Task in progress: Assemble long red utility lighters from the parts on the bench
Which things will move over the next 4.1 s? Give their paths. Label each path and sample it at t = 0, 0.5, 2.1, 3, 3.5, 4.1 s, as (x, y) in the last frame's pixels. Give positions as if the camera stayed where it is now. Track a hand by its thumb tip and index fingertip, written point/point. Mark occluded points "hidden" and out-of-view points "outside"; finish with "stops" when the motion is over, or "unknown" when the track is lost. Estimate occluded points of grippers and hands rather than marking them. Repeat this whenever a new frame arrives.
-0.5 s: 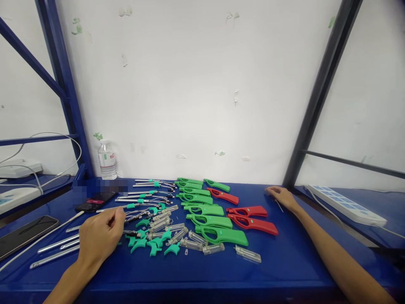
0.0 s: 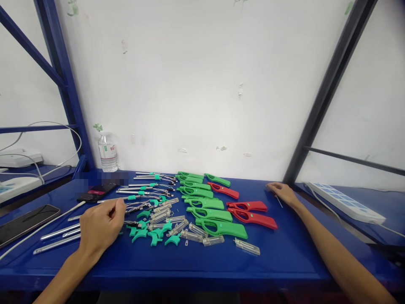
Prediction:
red lighter casing half with green switch: (253, 219) (253, 219) (253, 219) (253, 219) (253, 218) (218, 252)
left hand: (126, 203)/(119, 202) (127, 204)/(119, 202) (118, 207)/(117, 223) (107, 206)/(112, 226) stops
right hand: (266, 186)/(266, 184) (266, 186)/(266, 184) (264, 180)/(264, 179) (274, 220)/(275, 221) (262, 224)/(264, 220) (237, 265)/(233, 246)

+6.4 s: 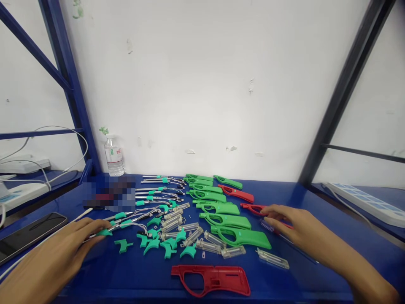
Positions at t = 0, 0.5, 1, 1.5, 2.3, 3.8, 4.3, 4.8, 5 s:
red lighter casing half with green switch: (286, 225) (299, 237) stops
metal nozzle tube with green collar and wires: hidden hidden (162, 270) (166, 270) (170, 269) hidden (169, 283) (172, 280) (173, 280)
right hand: (264, 218)/(259, 216) (278, 258)/(261, 243) (230, 270)/(222, 253) outside/(217, 289) (227, 289)/(221, 291) (221, 288)/(219, 285) (220, 287)/(219, 285) (222, 287)/(221, 288) (220, 286)/(220, 289)

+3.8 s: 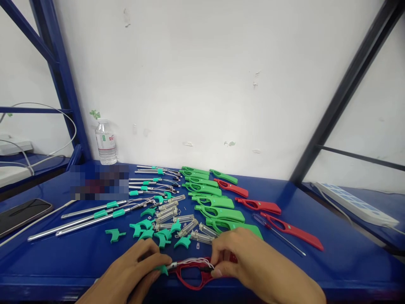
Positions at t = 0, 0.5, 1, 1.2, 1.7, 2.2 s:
metal nozzle tube with green collar and wires: hidden (163, 272) (166, 270) (167, 270) (161, 254) (166, 259)
right hand: (214, 278)/(212, 275) (214, 277)/(212, 275) (215, 277)/(215, 277) (213, 276)/(214, 279) (209, 272)/(213, 276) (213, 267)/(213, 276)

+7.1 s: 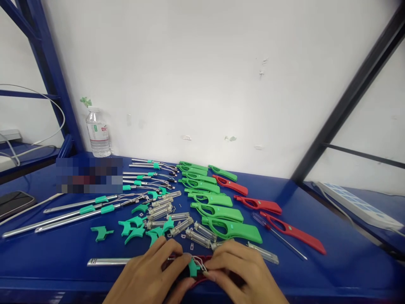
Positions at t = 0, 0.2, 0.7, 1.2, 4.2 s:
left hand: (185, 272)/(191, 261) (185, 270)/(190, 265) (183, 271)/(191, 269) (182, 270)/(188, 269) unknown
right hand: (205, 269)/(204, 274) (205, 272)/(205, 275) (205, 273)/(204, 281) (205, 270)/(208, 279) (258, 231)/(255, 238)

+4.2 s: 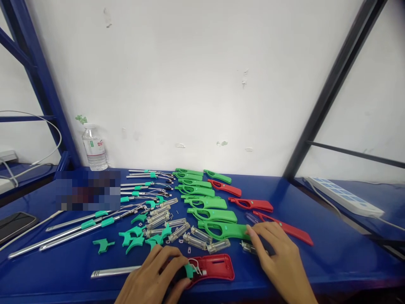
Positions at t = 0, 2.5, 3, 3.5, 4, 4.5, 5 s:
clear plastic fuel tank: (219, 247) (216, 245) (213, 246) (225, 226) (220, 226) (216, 228) (215, 228)
right hand: (249, 230)/(248, 237) (223, 243)/(218, 245) (220, 249)/(214, 243) (233, 228)/(227, 231) (226, 229)/(223, 233) (224, 231)/(218, 234) (222, 233)/(218, 235)

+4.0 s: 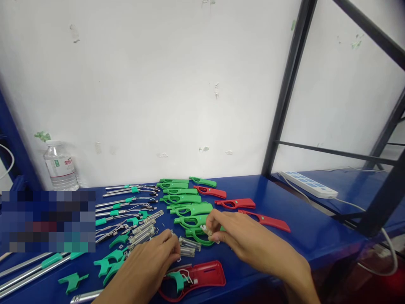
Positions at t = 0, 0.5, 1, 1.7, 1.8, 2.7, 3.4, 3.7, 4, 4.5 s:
clear plastic fuel tank: (208, 231) (204, 234) (203, 234) (201, 236) (200, 239) (192, 241) (192, 239) (193, 238) (192, 240) (189, 246)
small metal valve lever: hidden hidden hidden hidden hidden hidden hidden (182, 238) (179, 243) (180, 250)
right hand: (213, 233)/(210, 237) (211, 235)/(205, 240) (210, 237)/(206, 240) (207, 239)/(204, 242) (204, 242)/(202, 242) (190, 248)/(195, 244) (191, 244)/(194, 241) (189, 243)/(194, 240) (191, 243)/(195, 246) (198, 238)/(196, 258)

